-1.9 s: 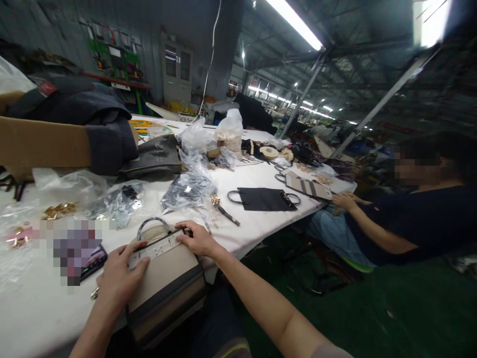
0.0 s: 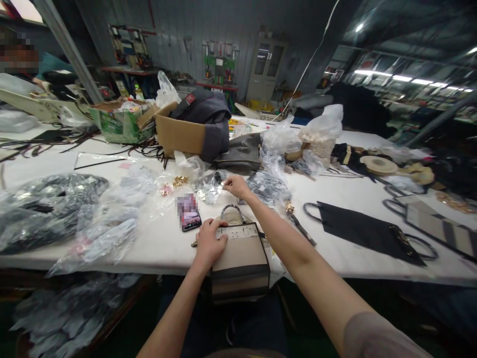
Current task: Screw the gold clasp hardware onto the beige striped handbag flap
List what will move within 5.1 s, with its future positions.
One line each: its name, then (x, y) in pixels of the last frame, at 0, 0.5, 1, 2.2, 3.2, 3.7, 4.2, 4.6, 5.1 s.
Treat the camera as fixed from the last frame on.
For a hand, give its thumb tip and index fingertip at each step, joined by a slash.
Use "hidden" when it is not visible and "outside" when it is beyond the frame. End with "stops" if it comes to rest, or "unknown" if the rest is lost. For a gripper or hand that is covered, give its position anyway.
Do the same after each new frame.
small metal clasp plate: (224, 186) (236, 232) (239, 234) stops
right hand: (225, 188)/(225, 189) (239, 229)/(237, 226) (241, 232)/(240, 230) stops

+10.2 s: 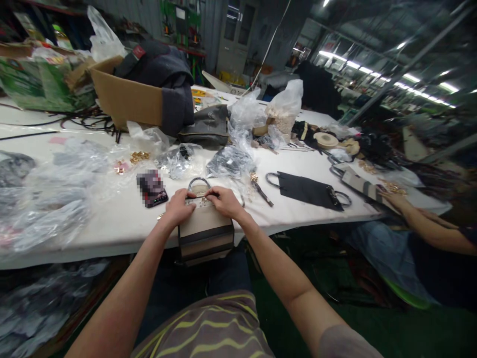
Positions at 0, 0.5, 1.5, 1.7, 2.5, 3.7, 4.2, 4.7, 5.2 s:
right hand: (209, 197)/(205, 198) (207, 200)/(202, 201) (210, 204)/(203, 207) (209, 205)/(202, 208) (210, 207)/(200, 208) (209, 208)/(204, 211) (209, 209)/(204, 214) (212, 208)/(205, 205) (213, 208)/(203, 209)

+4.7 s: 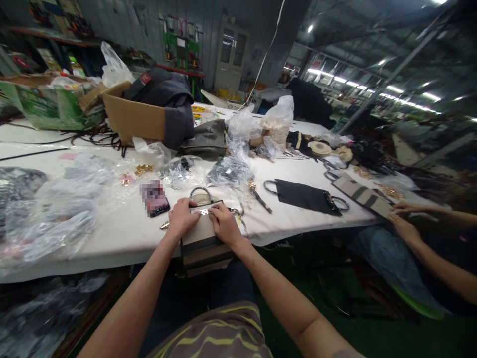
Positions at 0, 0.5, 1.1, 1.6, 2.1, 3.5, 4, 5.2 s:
dark-handled screwdriver: (262, 202) (262, 202) (262, 202) (262, 202) (262, 202) (259, 194) (271, 200) (205, 192)
right hand: (212, 215)/(206, 213) (213, 216)/(204, 217) (212, 216)/(204, 216) (212, 216)/(203, 216) (212, 216)/(204, 217) (257, 195)/(257, 194) (270, 190)/(271, 188) (203, 179)/(211, 198)

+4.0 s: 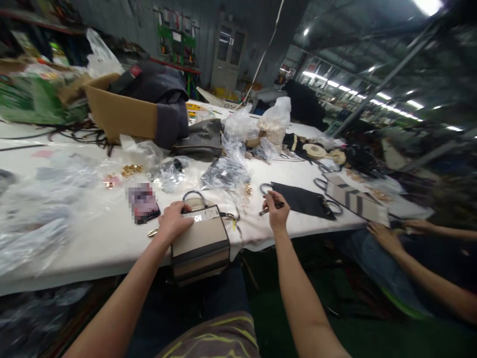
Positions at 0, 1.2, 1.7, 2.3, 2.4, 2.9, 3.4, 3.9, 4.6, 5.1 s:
dark-handled screwdriver: (271, 207) (202, 201) (196, 201) (197, 203) (197, 203) (197, 202) (196, 203) (197, 204) (199, 203) (202, 207)
left hand: (192, 218)/(193, 212) (196, 218)/(200, 214) stops
right hand: (270, 195)/(271, 192) (199, 185)/(207, 204) (196, 186)/(204, 206) (195, 187)/(203, 206) (195, 187)/(202, 206) (195, 188)/(202, 206) (194, 187)/(203, 207) (194, 187)/(203, 206) (195, 186)/(203, 206) (205, 182)/(212, 202)

